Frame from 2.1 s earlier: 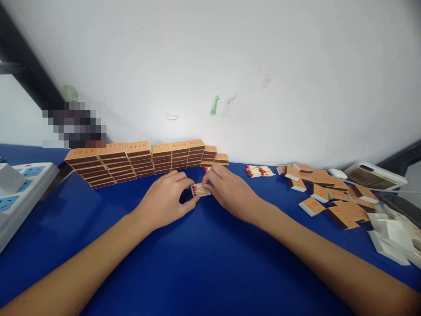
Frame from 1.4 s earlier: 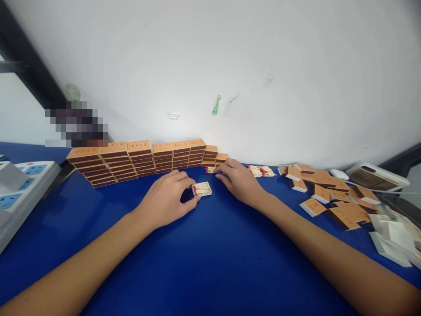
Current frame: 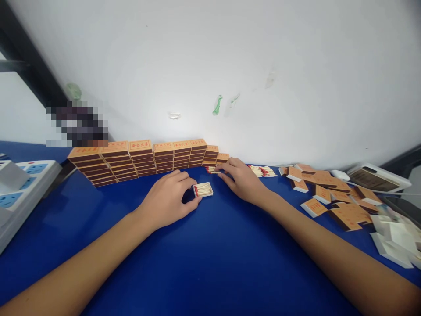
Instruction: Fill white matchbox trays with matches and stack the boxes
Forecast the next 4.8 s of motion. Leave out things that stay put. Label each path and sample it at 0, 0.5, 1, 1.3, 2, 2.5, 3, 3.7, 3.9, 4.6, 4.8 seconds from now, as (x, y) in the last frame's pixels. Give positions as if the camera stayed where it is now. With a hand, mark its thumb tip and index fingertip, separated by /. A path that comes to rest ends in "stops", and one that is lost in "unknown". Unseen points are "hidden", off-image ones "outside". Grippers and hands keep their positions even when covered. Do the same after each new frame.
right hand: (220, 173)/(215, 171) (219, 175)/(219, 177) (217, 177)/(218, 180) (215, 179)/(218, 181) (212, 177)/(214, 178) (214, 175)/(216, 178) (214, 175)/(213, 177) (218, 175)/(217, 178) (213, 178)/(212, 183) (220, 173)/(215, 174) (219, 174)/(214, 174)

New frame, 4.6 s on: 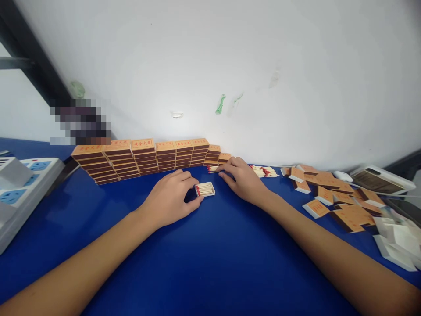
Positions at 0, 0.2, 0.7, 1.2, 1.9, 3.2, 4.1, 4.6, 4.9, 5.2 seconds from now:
red-tipped match: hidden hidden hidden hidden hidden hidden (214, 176) (204, 186) hidden hidden
right hand: (221, 173)/(217, 173) (221, 173)/(216, 174) (219, 174)/(217, 175) (219, 173)/(214, 173) (217, 174)/(218, 177) (219, 170)/(218, 173) (220, 174)/(220, 178) (209, 184)/(210, 188) (217, 174)/(214, 176) (220, 174)/(215, 172)

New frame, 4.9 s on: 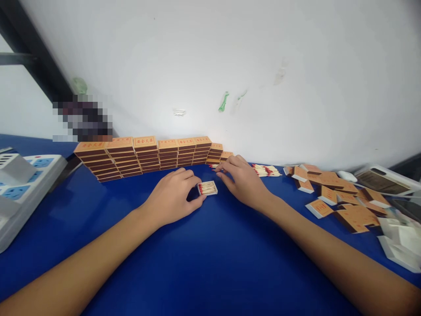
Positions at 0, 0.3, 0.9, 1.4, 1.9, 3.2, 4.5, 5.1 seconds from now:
right hand: (220, 173)/(216, 175) (222, 173)/(217, 170) (222, 172)/(217, 171) (220, 172)/(221, 176) (213, 179)/(212, 183) (222, 172)/(218, 174) (212, 189)/(213, 192) (210, 186)/(212, 189)

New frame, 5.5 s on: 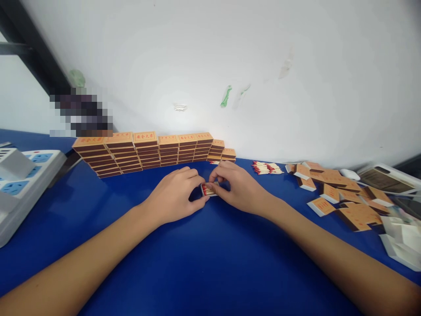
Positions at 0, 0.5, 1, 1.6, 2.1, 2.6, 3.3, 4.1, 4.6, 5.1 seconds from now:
white matchbox tray: (209, 190) (209, 190) (209, 190) (211, 189) (210, 187) (218, 184) (224, 188) (225, 187) (225, 192) (220, 201)
orange matchbox sleeve: (229, 152) (229, 152) (229, 152) (229, 152) (230, 151) (246, 186) (252, 186) (258, 189) (261, 192) (257, 201)
left hand: (207, 196)/(204, 191) (207, 196)/(205, 190) (207, 195)/(205, 191) (207, 196)/(205, 186) (206, 194)/(204, 186) (212, 192)/(211, 183) (217, 198)/(217, 184) (219, 196)/(219, 183) (221, 202)/(219, 186) (229, 210)/(229, 194)
right hand: (212, 184)/(213, 186) (211, 185)/(211, 187) (211, 184)/(213, 187) (223, 166)/(226, 170) (229, 151)/(237, 158) (249, 181)/(249, 190) (254, 181)/(252, 190) (259, 187)/(256, 197) (263, 187)/(258, 198) (258, 195)/(253, 205)

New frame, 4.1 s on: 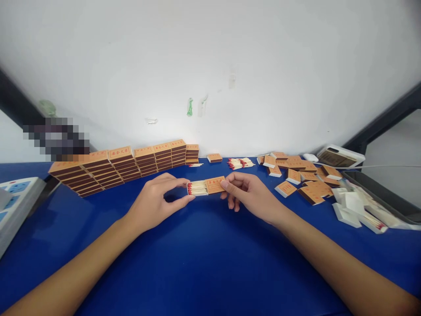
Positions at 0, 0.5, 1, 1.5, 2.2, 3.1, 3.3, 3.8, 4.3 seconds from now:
white matchbox tray: (197, 188) (197, 192) (193, 201) (191, 198) (192, 207) (202, 196) (202, 197) (200, 201) (194, 197)
orange matchbox sleeve: (215, 185) (216, 187) (210, 195) (210, 194) (210, 198) (216, 189) (216, 190) (213, 194) (211, 194)
left hand: (191, 196)/(191, 186) (194, 202)/(192, 188) (201, 208)/(200, 194) (200, 206)/(199, 191) (209, 227)/(201, 187) (202, 191)/(203, 199) (202, 191)/(200, 202) (206, 196)/(204, 198) (203, 194)/(200, 193)
right hand: (220, 184)/(224, 192) (221, 183)/(225, 193) (216, 190)/(220, 199) (215, 193)/(223, 202) (218, 188)/(207, 188) (221, 182)/(212, 179) (220, 181)/(212, 182) (217, 184)/(210, 186) (213, 190)/(209, 187)

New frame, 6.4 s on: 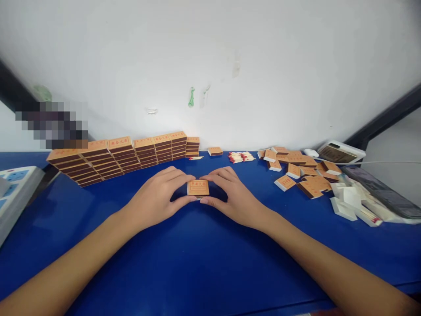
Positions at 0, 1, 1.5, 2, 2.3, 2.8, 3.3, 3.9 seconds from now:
white matchbox tray: (199, 197) (208, 187) (210, 183) (210, 183) (212, 182) hidden hidden hidden
orange matchbox sleeve: (198, 188) (187, 182) (191, 184) (193, 183) (197, 182) (201, 177) (202, 180) (142, 136)
left hand: (197, 196)/(199, 180) (187, 187)/(188, 171) (190, 192)/(192, 177) (191, 191)/(194, 177) (193, 190)/(194, 175) (200, 187)/(195, 168) (203, 191)/(199, 173) (142, 136)/(132, 130)
right hand: (201, 201)/(198, 179) (212, 193)/(205, 180) (214, 189)/(210, 176) (211, 191)/(209, 176) (211, 188)/(210, 174) (213, 193)/(213, 164) (208, 201)/(212, 165) (220, 180)/(221, 152)

